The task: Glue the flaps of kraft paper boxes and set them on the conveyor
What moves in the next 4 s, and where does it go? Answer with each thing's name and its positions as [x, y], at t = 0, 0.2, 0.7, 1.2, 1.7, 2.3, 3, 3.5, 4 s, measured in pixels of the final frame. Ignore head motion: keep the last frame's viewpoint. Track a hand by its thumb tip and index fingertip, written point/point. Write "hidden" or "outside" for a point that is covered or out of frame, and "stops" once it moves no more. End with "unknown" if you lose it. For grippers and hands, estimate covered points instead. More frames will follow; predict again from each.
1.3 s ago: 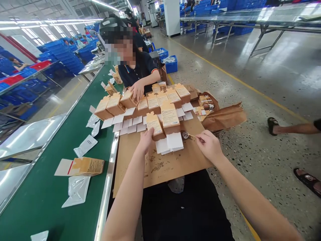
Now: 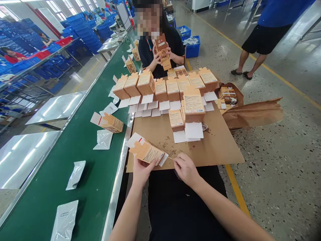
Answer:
cotton glue swab: [172, 159] [178, 157] [186, 160] [189, 158] [203, 155] [205, 129] [203, 149] [174, 158] [193, 161]
kraft paper box: [147, 151] [154, 156] [162, 155] [94, 170] [121, 85] stops
kraft paper box: [176, 119] [176, 119] [176, 119] [176, 119] [176, 119] [161, 144] [150, 144] [153, 144] [161, 152]
left hand: [156, 158]/[145, 150] [161, 161]/[146, 153] [158, 160]/[142, 158] [112, 167]/[89, 173] [157, 131]/[156, 130] [155, 144]/[155, 144] [154, 146]/[144, 145] [158, 147]/[145, 147] [168, 158]/[150, 153]
right hand: [175, 161]/[171, 165] [184, 159]/[179, 162] [194, 162]/[189, 165] [197, 160]/[193, 163] [211, 158]/[207, 161] [210, 131]/[207, 135] [208, 152]/[204, 155] [178, 159]/[174, 165] [200, 163]/[195, 167]

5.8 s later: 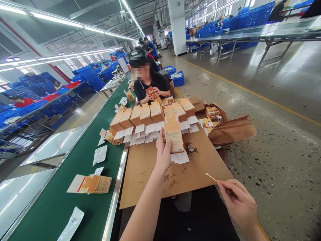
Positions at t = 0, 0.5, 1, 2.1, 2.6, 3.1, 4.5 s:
cotton glue swab: [212, 178] [215, 150] [205, 147] [170, 188] [182, 183] [184, 184] [211, 177]
kraft paper box: [174, 136] [189, 181] hidden [146, 169] [151, 177] [153, 177] [113, 143]
left hand: [169, 140]/[164, 131] [180, 186]/[165, 163] unknown
right hand: [219, 182]/[215, 185] [219, 153]/[218, 155] [210, 151]/[207, 153] [174, 189]/[169, 194] [189, 185]/[184, 189] [193, 186]/[188, 191] [218, 180]/[215, 183]

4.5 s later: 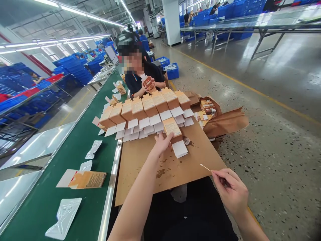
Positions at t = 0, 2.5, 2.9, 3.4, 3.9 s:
cotton glue swab: [206, 168] [180, 172] [186, 168] [203, 166] [201, 151]
kraft paper box: [172, 129] hidden [83, 198] [97, 137] [97, 137]
kraft paper box: hidden [174, 135] [174, 135] [174, 135] [168, 149]
right hand: [213, 171]/[210, 174] [187, 173]/[184, 178] [194, 169]/[191, 173] [211, 170]/[208, 173] [210, 157]/[207, 160]

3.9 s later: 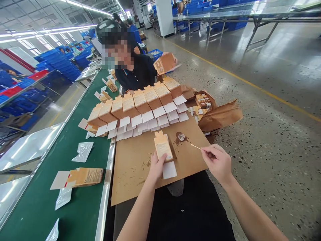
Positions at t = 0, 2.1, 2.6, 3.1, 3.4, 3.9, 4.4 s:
cotton glue swab: [196, 147] [179, 164] [186, 162] [184, 156] [191, 143] [193, 135] [188, 136]
kraft paper box: [163, 147] hidden [94, 188] [87, 191] [84, 192] [85, 178] [85, 178]
right hand: [205, 152]/[202, 155] [186, 166]/[182, 170] [192, 164]/[189, 167] [190, 158]/[188, 161] [197, 145]/[197, 148] [198, 136]/[198, 139] [189, 136]/[190, 140]

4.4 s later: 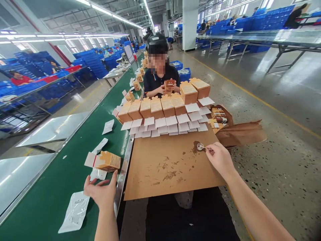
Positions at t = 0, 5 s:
cotton glue swab: [204, 147] [235, 137]
kraft paper box: [124, 112] [121, 126]
left hand: [116, 172]/[91, 176] [107, 131]/[114, 133]
right hand: [204, 148]/[205, 151] [239, 139]/[238, 141]

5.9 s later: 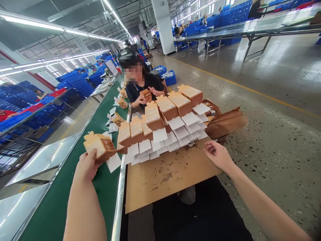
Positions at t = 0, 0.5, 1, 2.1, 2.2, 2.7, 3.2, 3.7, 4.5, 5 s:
cotton glue swab: [201, 148] [198, 144] [198, 144] [179, 176] [181, 175] [183, 176] [186, 170] [188, 169] [206, 158] [211, 155]
kraft paper box: [99, 147] [131, 188] [135, 185] [149, 184] [149, 184] [152, 182] [81, 216] [92, 202] [86, 178] [86, 178]
kraft paper box: [124, 134] [124, 134] [124, 134] [124, 134] [124, 134] [124, 134] [124, 134] [124, 134] [124, 134] [116, 142]
left hand: [100, 151]/[97, 147] [137, 189]/[131, 182] [142, 185]/[135, 181] [163, 188]/[144, 185] [163, 188]/[144, 186] [164, 185]/[145, 186] [108, 206]/[75, 224] [114, 196]/[91, 207] [111, 151]/[111, 153] [116, 146]/[116, 149]
right hand: [201, 149]/[204, 147] [199, 144]/[198, 145] [199, 144]/[199, 147] [183, 177]/[184, 182] [185, 177]/[186, 182] [187, 177]/[190, 182] [190, 170]/[194, 173] [191, 170]/[195, 172] [209, 159]/[213, 163] [214, 154]/[217, 159]

